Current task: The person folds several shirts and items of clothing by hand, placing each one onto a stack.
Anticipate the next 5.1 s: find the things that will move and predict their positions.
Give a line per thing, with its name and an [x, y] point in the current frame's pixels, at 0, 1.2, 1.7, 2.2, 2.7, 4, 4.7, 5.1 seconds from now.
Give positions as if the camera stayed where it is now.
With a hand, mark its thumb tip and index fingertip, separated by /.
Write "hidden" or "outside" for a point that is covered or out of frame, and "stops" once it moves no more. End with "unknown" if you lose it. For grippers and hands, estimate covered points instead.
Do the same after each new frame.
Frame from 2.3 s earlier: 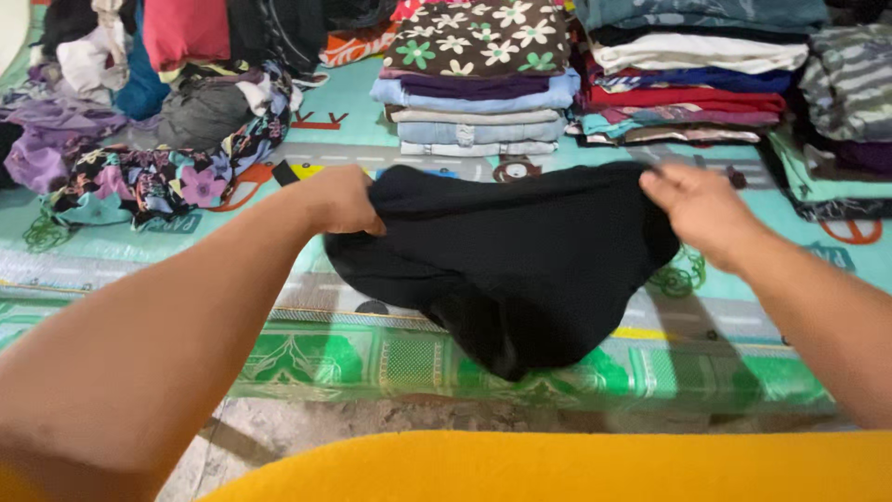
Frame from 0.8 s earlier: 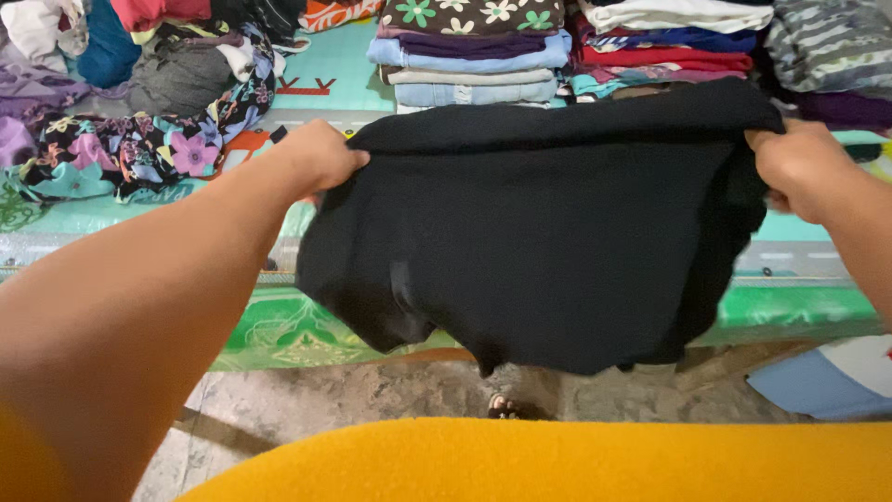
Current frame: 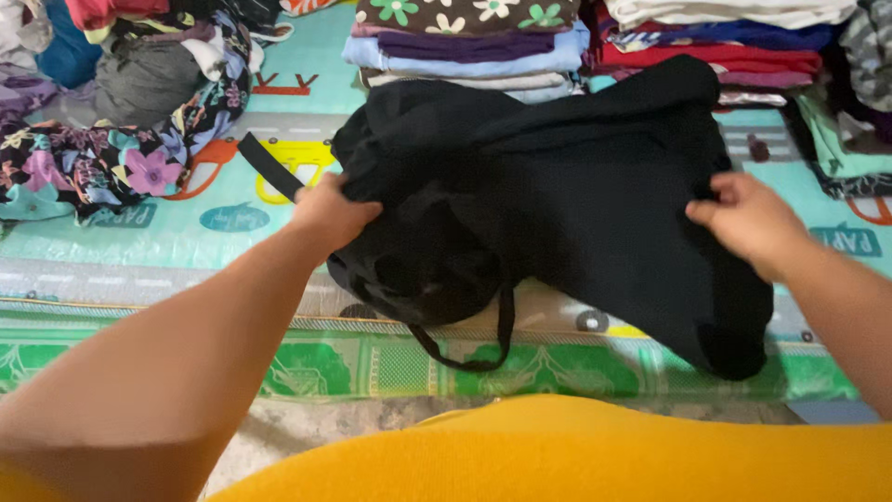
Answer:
black garment with tie straps: [551, 202] [558, 203] [574, 205] [564, 193] [554, 188] [580, 184] [567, 184] [560, 181]
left hand: [382, 213]/[351, 177] [346, 258]/[337, 274] [347, 219]/[334, 235] [400, 231]/[394, 235] [444, 213]/[418, 178] [426, 170]/[423, 143] [323, 181]/[320, 168] [315, 157]/[315, 155]
right hand: [686, 208]/[709, 184] [799, 277]/[782, 279] [823, 246]/[835, 249] [810, 246]/[834, 242] [831, 271]/[878, 251] [795, 151]/[778, 152] [841, 158]/[860, 155] [841, 183]/[870, 163]

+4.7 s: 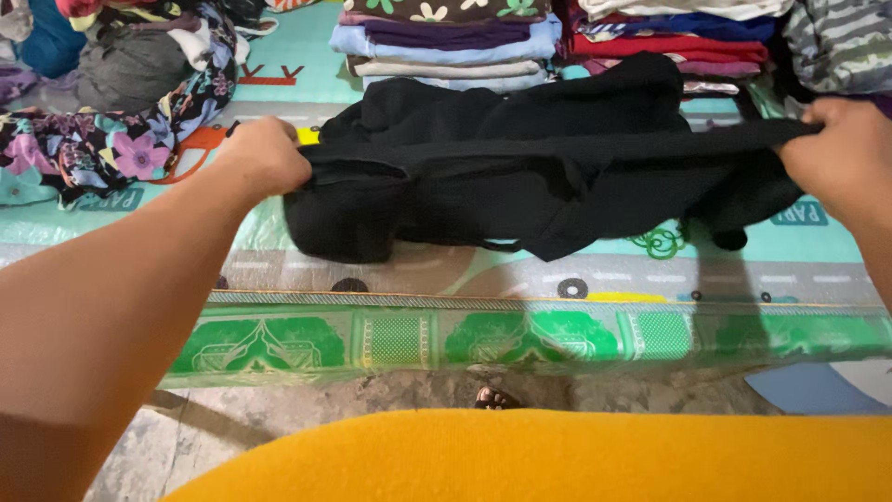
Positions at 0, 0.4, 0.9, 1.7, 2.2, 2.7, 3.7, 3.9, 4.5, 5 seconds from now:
black garment with tie straps: [537, 170] [530, 168] [530, 158] [530, 164] [529, 162] [533, 165] [518, 170] [523, 168] [534, 156] [536, 162]
left hand: [299, 168]/[296, 156] [292, 142]/[292, 141] [293, 150]/[278, 158] [369, 232]/[376, 221] [443, 265]/[474, 248] [451, 263]/[482, 233] [269, 263]/[250, 271] [317, 228]/[289, 236] [556, 121]/[537, 79] [508, 164]/[502, 155]
right hand: [781, 144]/[797, 142] [783, 168]/[807, 150] [787, 160]/[768, 137] [703, 270]/[740, 202] [607, 285]/[589, 259] [604, 289]/[580, 259] [605, 285]/[583, 248] [595, 272]/[591, 250] [518, 141]/[507, 147] [634, 133]/[644, 135]

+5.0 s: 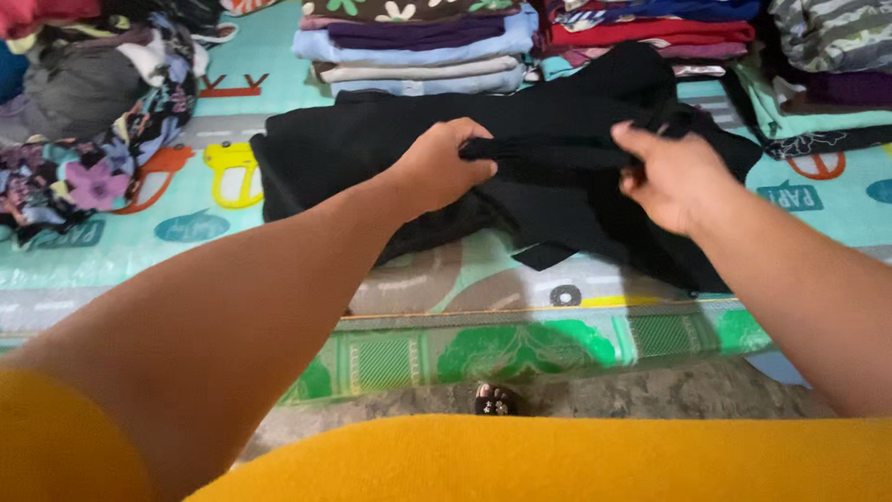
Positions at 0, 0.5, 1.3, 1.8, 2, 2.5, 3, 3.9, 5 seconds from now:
black garment with tie straps: [519, 167] [506, 175] [520, 209] [508, 225] [511, 221] [505, 203] [517, 197] [506, 202] [503, 207]
left hand: [489, 174]/[483, 163] [416, 247]/[413, 230] [361, 323]/[367, 304] [277, 331]/[270, 316] [280, 327]/[253, 333] [268, 227]/[263, 236] [288, 188]/[269, 184] [411, 255]/[387, 215] [405, 317]/[404, 242]
right hand: [618, 132]/[627, 133] [633, 265]/[643, 249] [779, 292]/[766, 280] [793, 286]/[786, 276] [788, 263]/[783, 252] [783, 210]/[781, 196] [750, 181]/[767, 163] [760, 244]/[780, 240] [645, 298]/[604, 227]

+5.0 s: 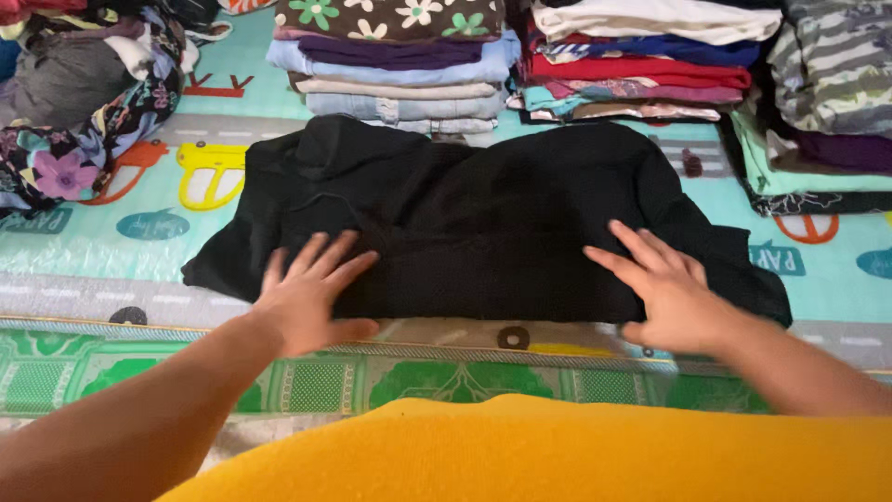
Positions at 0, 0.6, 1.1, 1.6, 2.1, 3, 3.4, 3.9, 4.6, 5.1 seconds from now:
black garment with tie straps: [481, 226] [480, 237] [503, 261] [498, 262] [501, 266] [523, 249] [522, 255] [520, 261] [528, 256] [504, 260]
left hand: [372, 330]/[379, 253] [354, 314]/[364, 279] [368, 158]/[371, 139] [366, 174]/[357, 164] [379, 195]/[371, 187] [495, 152]/[496, 121] [529, 166]/[531, 158] [524, 172]/[523, 163] [510, 165]/[507, 144] [392, 205]/[375, 160]
right hand: [624, 331]/[587, 254] [665, 314]/[637, 278] [646, 189]/[656, 175] [646, 179]/[659, 197] [597, 209]/[600, 201] [631, 140]/[627, 130] [646, 187]/[652, 185] [713, 159]/[725, 140] [720, 125]/[731, 111] [693, 221]/[712, 219]

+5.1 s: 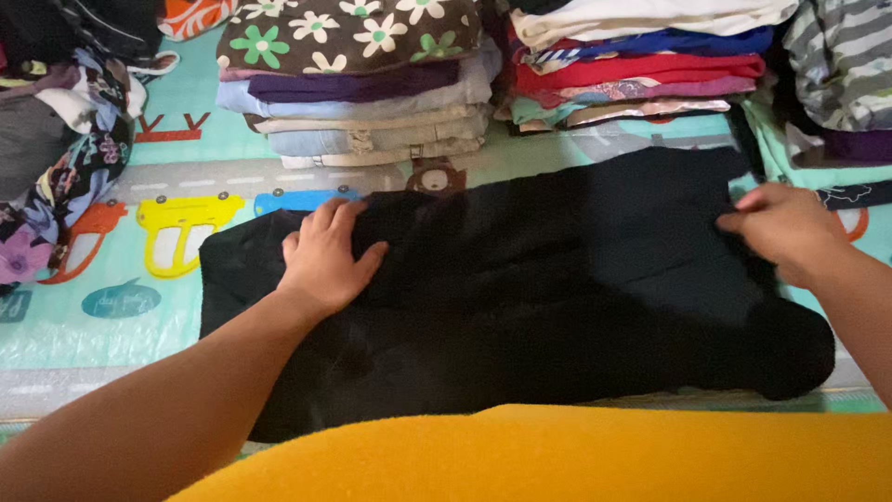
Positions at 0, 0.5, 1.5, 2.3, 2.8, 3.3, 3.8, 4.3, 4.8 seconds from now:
black garment with tie straps: [509, 293] [509, 282] [500, 306] [486, 302] [495, 305] [495, 303] [501, 305] [512, 305] [509, 305]
left hand: [381, 250]/[359, 203] [327, 217]/[317, 183] [307, 287]/[293, 291] [436, 287]/[417, 232] stops
right hand: [711, 231]/[731, 225] [724, 164]/[729, 159] [709, 267]/[710, 264] [565, 233]/[563, 229] [570, 233]/[571, 230] [601, 214]/[579, 193] [641, 195]/[646, 166] [734, 138]/[730, 151] [712, 106]/[686, 105]

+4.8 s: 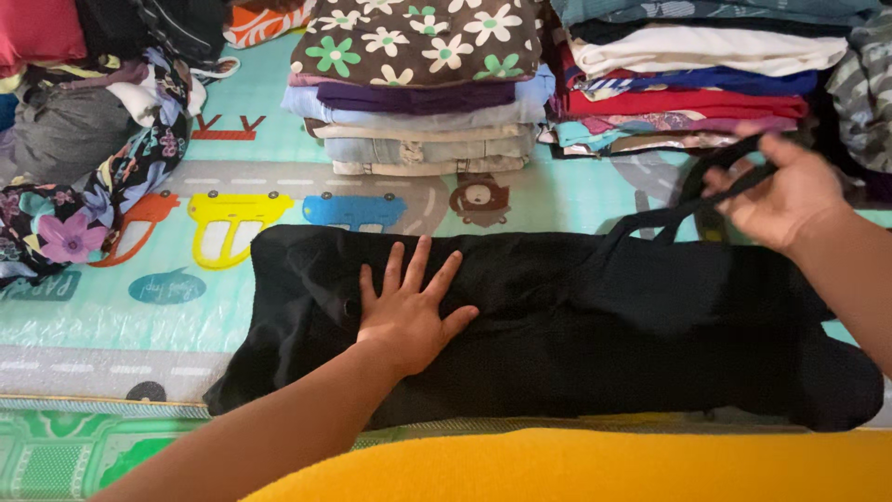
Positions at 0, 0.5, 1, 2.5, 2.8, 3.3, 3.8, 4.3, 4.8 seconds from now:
left hand: [473, 312]/[456, 253] [475, 313]/[457, 255] [474, 313]/[456, 256] [349, 288]/[355, 266] [315, 231]/[306, 230] [284, 339]/[292, 320] [292, 300]/[281, 313] [263, 269]/[254, 288] [247, 306]/[240, 266]
right hand: [772, 144]/[743, 141] [674, 216]/[696, 181] [683, 176]/[692, 136] [680, 290]/[677, 267] [749, 264]/[756, 234] [819, 343]/[796, 316] [836, 321]/[843, 286] [666, 290]/[680, 250] [645, 318]/[660, 268]

